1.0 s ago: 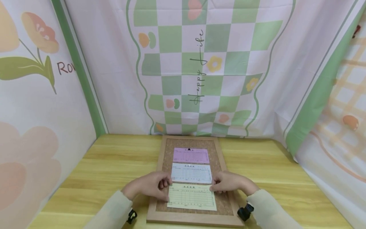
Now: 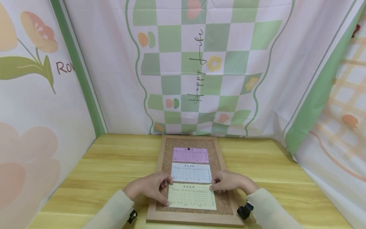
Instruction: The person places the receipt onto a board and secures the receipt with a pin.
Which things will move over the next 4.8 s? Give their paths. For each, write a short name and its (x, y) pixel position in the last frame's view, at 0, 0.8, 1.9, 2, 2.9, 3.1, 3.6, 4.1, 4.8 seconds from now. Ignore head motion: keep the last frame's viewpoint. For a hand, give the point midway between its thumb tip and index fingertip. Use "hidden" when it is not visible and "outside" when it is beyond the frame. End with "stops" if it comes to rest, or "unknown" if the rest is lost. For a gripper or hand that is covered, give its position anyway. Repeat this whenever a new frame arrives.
right hand: (221, 189) (223, 185) (240, 180) (242, 180) (256, 187) (256, 187) (256, 189) (256, 188) (255, 186)

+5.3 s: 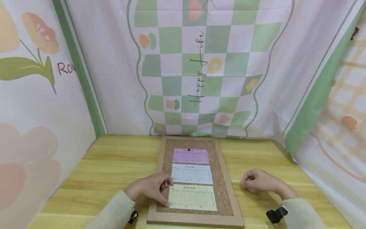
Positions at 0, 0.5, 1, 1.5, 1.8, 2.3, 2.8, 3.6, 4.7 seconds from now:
small pale push pin: (241, 185) (235, 182) (226, 181) (218, 180) (215, 180) (209, 182) (203, 182) (193, 184) (188, 185)
right hand: (251, 184) (244, 181) (235, 180) (227, 179) (224, 179) (217, 180) (211, 181) (202, 185) (197, 185)

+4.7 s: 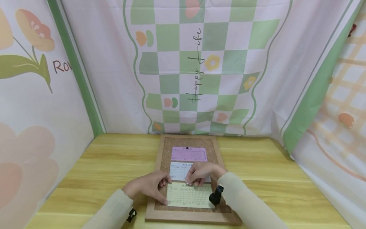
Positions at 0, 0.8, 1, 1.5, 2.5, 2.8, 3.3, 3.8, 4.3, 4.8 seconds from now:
right hand: (195, 183) (195, 184) (195, 183) (195, 183) (195, 183) (195, 183) (195, 183) (196, 181) (201, 179) unknown

